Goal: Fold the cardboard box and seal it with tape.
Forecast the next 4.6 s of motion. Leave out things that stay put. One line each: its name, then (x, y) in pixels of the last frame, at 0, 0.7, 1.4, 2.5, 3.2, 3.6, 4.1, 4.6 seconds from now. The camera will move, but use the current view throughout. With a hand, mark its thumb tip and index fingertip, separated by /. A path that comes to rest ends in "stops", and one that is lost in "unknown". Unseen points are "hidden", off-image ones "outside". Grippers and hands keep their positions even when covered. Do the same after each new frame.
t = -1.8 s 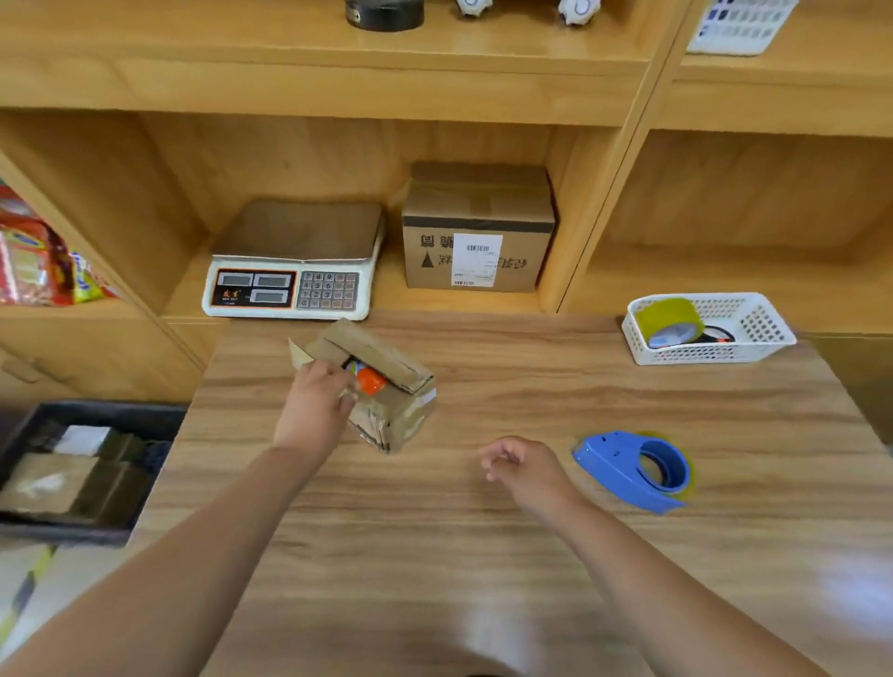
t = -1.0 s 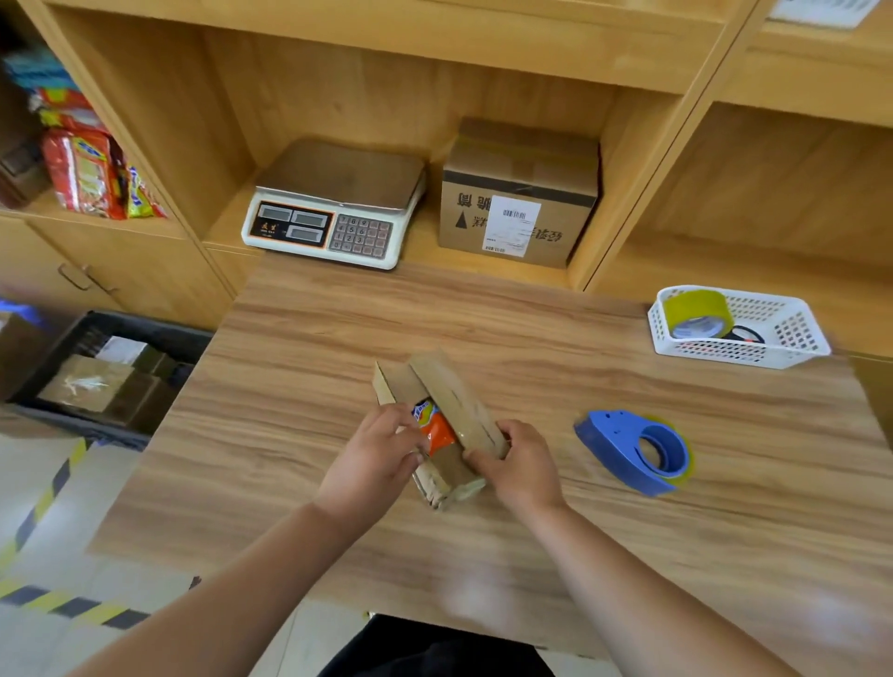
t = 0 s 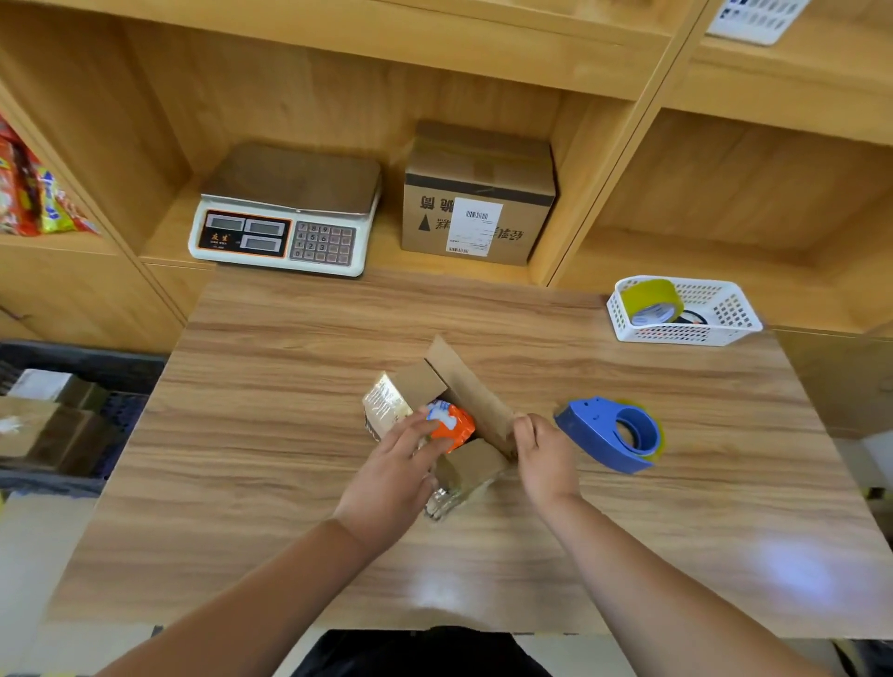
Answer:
small cardboard box: (444, 437) (457, 428) (445, 426) (443, 421) (444, 420) (448, 422) (465, 398) (471, 403)
left hand: (425, 482)/(445, 439) (459, 461)/(453, 423) (457, 449)/(438, 408) (454, 448)/(420, 423) (456, 449)/(415, 417) (459, 448)/(414, 411) (466, 420)/(425, 377) (432, 376)/(429, 341)
right hand: (520, 418)/(521, 450) (522, 397)/(511, 408) (485, 427)/(477, 415) (461, 398)/(474, 415) (453, 376)/(475, 399) (481, 433)/(466, 409) (487, 407)/(483, 388) (488, 396)/(489, 347)

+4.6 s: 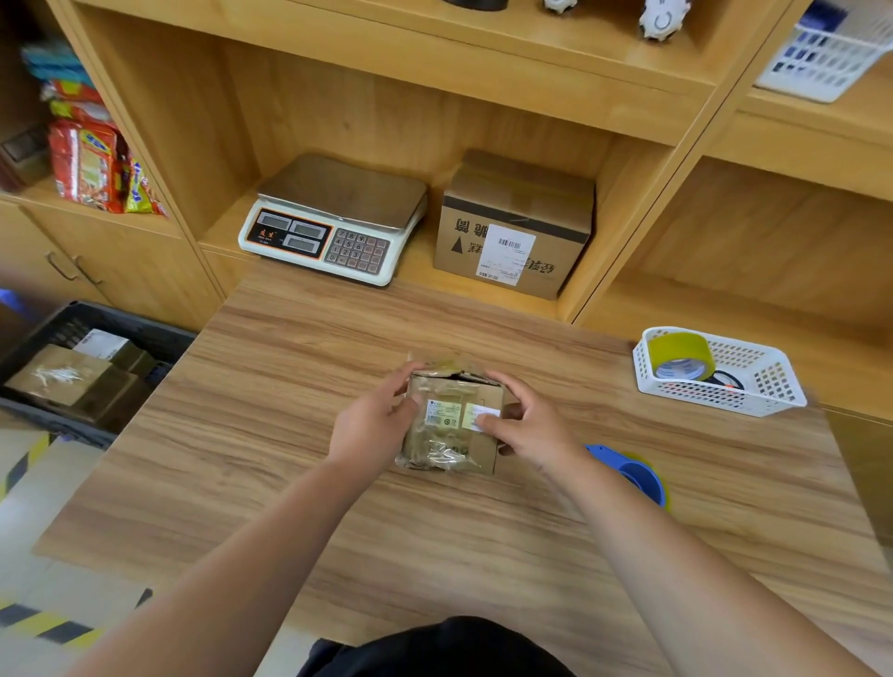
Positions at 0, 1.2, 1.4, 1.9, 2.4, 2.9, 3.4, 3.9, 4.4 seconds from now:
small cardboard box: (452, 423) (440, 399) (446, 405) (410, 392) (419, 414) (400, 432) (407, 438) (415, 438) (416, 434)
left hand: (417, 389)/(421, 354) (438, 361)/(440, 334) (441, 366)/(445, 341) (362, 344)/(371, 342) (357, 415)/(372, 421) (329, 415)/(340, 419) (335, 456)/(341, 446) (404, 500)/(400, 431) (385, 486)/(390, 426)
right hand: (472, 420)/(480, 370) (471, 368)/(477, 346) (472, 367)/(474, 347) (478, 388)/(469, 384) (440, 473)/(461, 386) (423, 483)/(439, 403) (435, 493)/(462, 450) (442, 493)/(474, 389) (451, 491)/(482, 393)

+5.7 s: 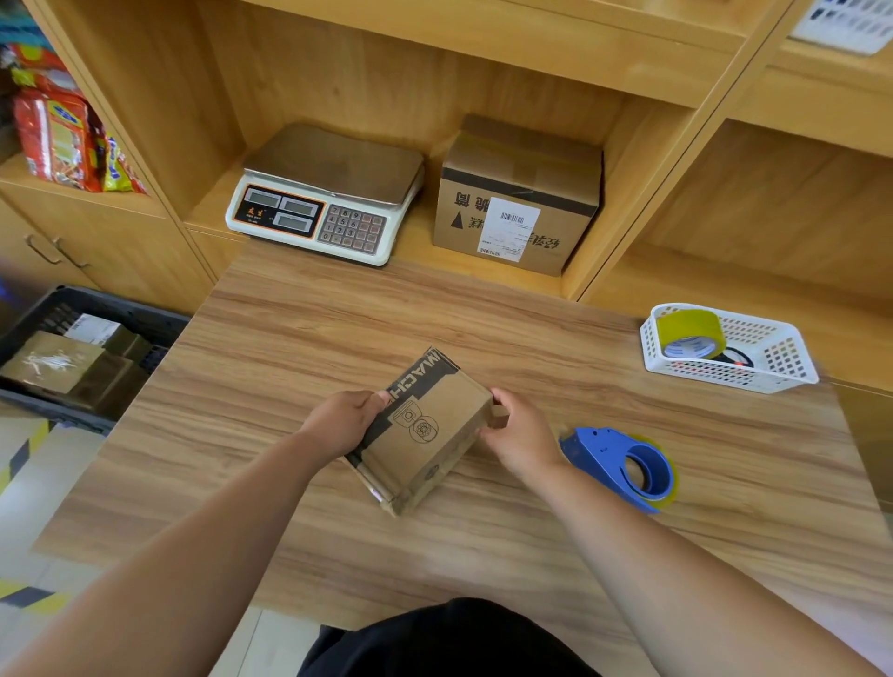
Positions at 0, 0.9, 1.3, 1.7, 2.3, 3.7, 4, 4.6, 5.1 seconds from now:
small cardboard box: (420, 430) (411, 421) (432, 429) (490, 445) (505, 443) (552, 482) stops
blue tape dispenser: (621, 466) (621, 466) (621, 466) (621, 466) (622, 461) (619, 425) (611, 425) (596, 446) (601, 441)
left hand: (384, 390)/(388, 419) (382, 436)/(333, 405) (384, 420)/(359, 451) (434, 422)/(426, 447) (441, 408)/(441, 424) (542, 396)/(544, 342) (531, 388)/(544, 392) (511, 388)/(516, 401) (502, 378)/(505, 390)
right hand: (471, 431)/(473, 393) (455, 395)/(481, 383) (473, 397)/(501, 397) (537, 420)/(558, 423) (604, 470)/(616, 454) (638, 459)/(634, 436) (631, 457)/(627, 433) (584, 490)/(607, 411) (601, 476)/(604, 412)

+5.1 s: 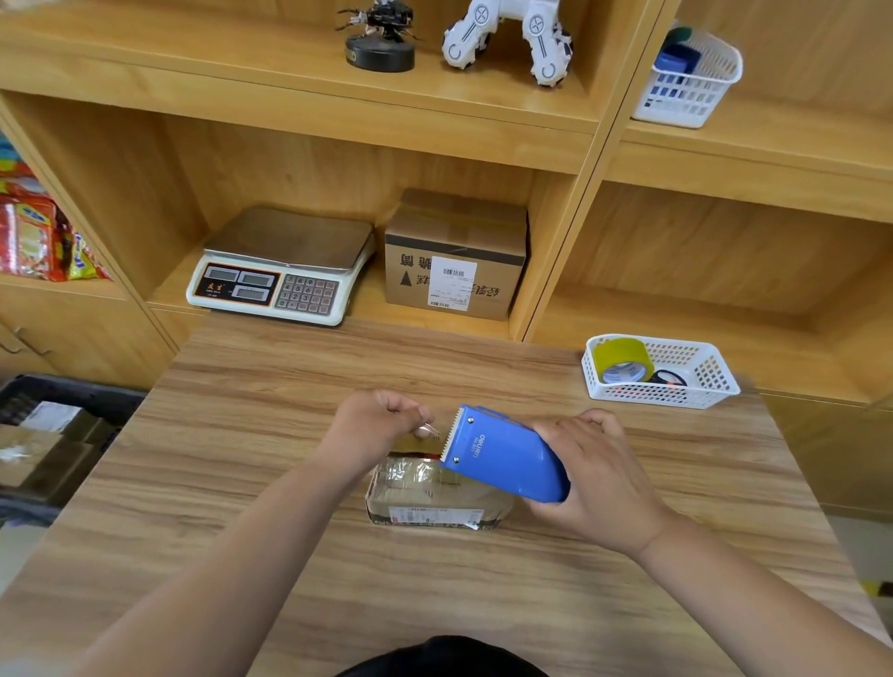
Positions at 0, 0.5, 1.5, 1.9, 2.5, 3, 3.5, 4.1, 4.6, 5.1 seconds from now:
blue tape dispenser: (505, 454) (541, 462) (500, 398) (540, 409) (568, 481) (580, 493) stops
strip of clear tape: (434, 433) (429, 424) (461, 383) (460, 389) (458, 399) (456, 409) (424, 417) (392, 412) (372, 409) (377, 443)
left hand: (428, 410)/(430, 420) (385, 390)/(382, 405) (447, 404)/(438, 421) (435, 388)/(439, 393) (410, 400)/(421, 399) (411, 396)/(422, 397) (380, 398)/(392, 407) (347, 400)/(357, 412) (324, 395)/(334, 403) (338, 444)/(342, 456)
right hand: (522, 490)/(520, 432) (556, 502)/(551, 441) (505, 451)/(540, 412) (546, 467)/(572, 427) (560, 502)/(568, 466) (490, 428)/(489, 392) (458, 422)/(459, 418) (424, 423)/(424, 394) (406, 411)/(402, 392) (416, 449)/(417, 441)

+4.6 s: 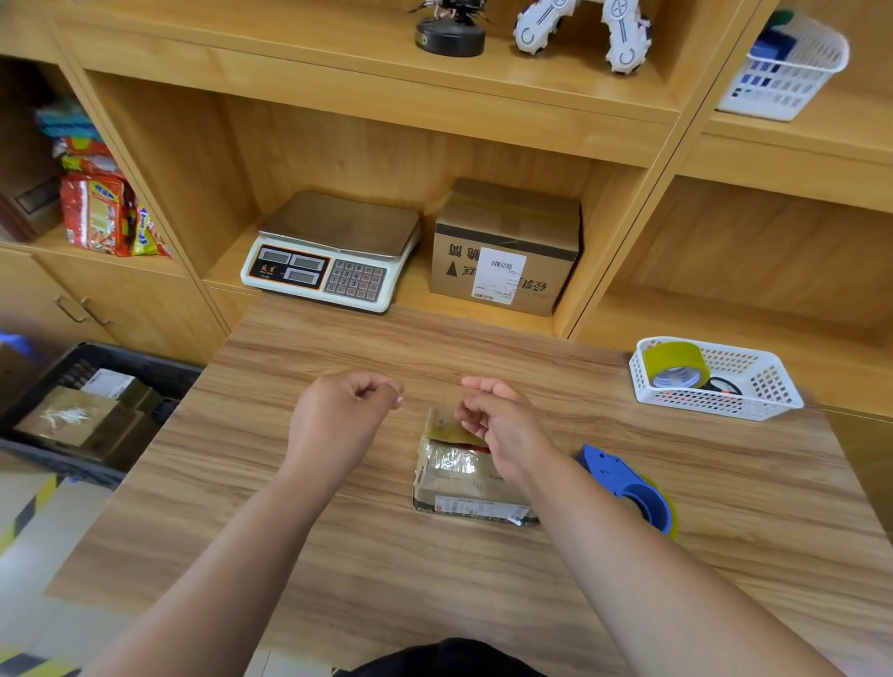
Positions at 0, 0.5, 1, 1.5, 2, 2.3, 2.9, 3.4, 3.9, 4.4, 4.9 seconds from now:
small cardboard box: (472, 472) (472, 472) (472, 472) (472, 472) (472, 472) (472, 472) (486, 463) stops
strip of clear tape: (434, 399) (433, 433) (444, 474) (444, 476) (440, 473) (439, 472) (439, 473) (437, 475) (430, 474) (436, 475) (437, 477)
left hand: (392, 382)/(402, 391) (397, 431)/(401, 444) (409, 464)/(410, 482) (410, 462)/(409, 483) (406, 459)/(404, 479) (404, 458)/(402, 481) (402, 464)/(402, 488) (407, 468)/(408, 489) (411, 468)/(411, 487) (410, 468)/(411, 488) (414, 475)/(387, 464)
right hand: (464, 403)/(460, 384) (470, 442)/(472, 434) (472, 474)/(484, 469) (476, 477)/(489, 476) (473, 474)/(484, 473) (471, 472)/(481, 472) (469, 489)/(471, 480) (480, 479)/(453, 454) (466, 505)/(440, 469) (484, 528)/(464, 471) (485, 528)/(468, 469)

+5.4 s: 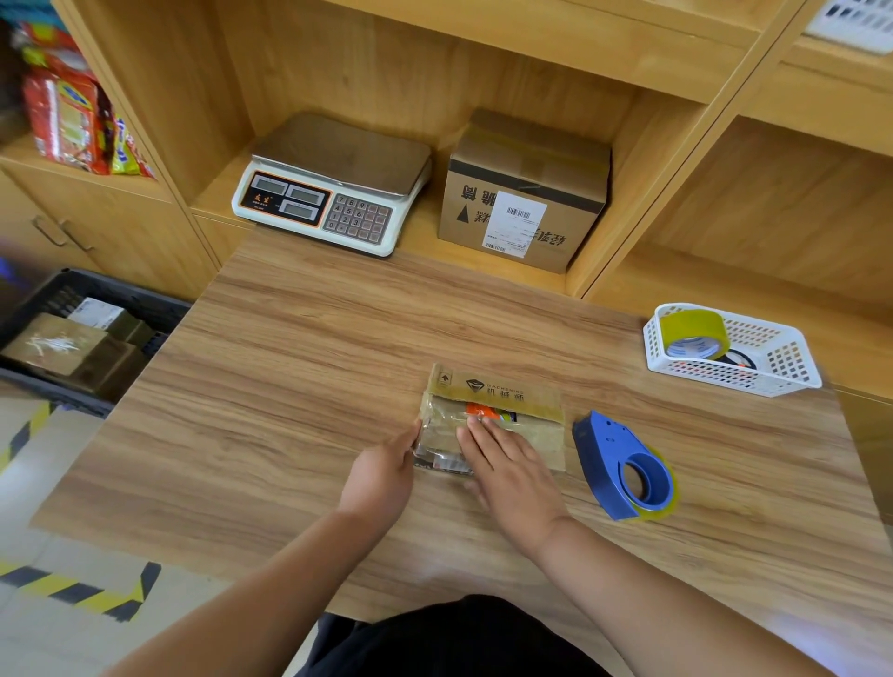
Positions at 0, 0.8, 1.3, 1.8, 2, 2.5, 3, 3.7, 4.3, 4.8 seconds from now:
left hand: (406, 446)/(418, 415) (428, 418)/(429, 426) (440, 443)/(417, 409) (428, 448)/(408, 419) (432, 464)/(406, 470) (436, 461)/(418, 440) (469, 464)/(479, 461) (425, 449)/(447, 436) (420, 447)/(450, 419) (445, 476)/(463, 404)
right hand: (464, 475)/(464, 429) (461, 472)/(453, 425) (454, 449)/(460, 439) (451, 455)/(464, 446) (449, 458)/(465, 450) (449, 442)/(469, 450) (478, 456)/(460, 434) (484, 459)/(461, 435) (502, 461)/(494, 413) (521, 452)/(525, 415)

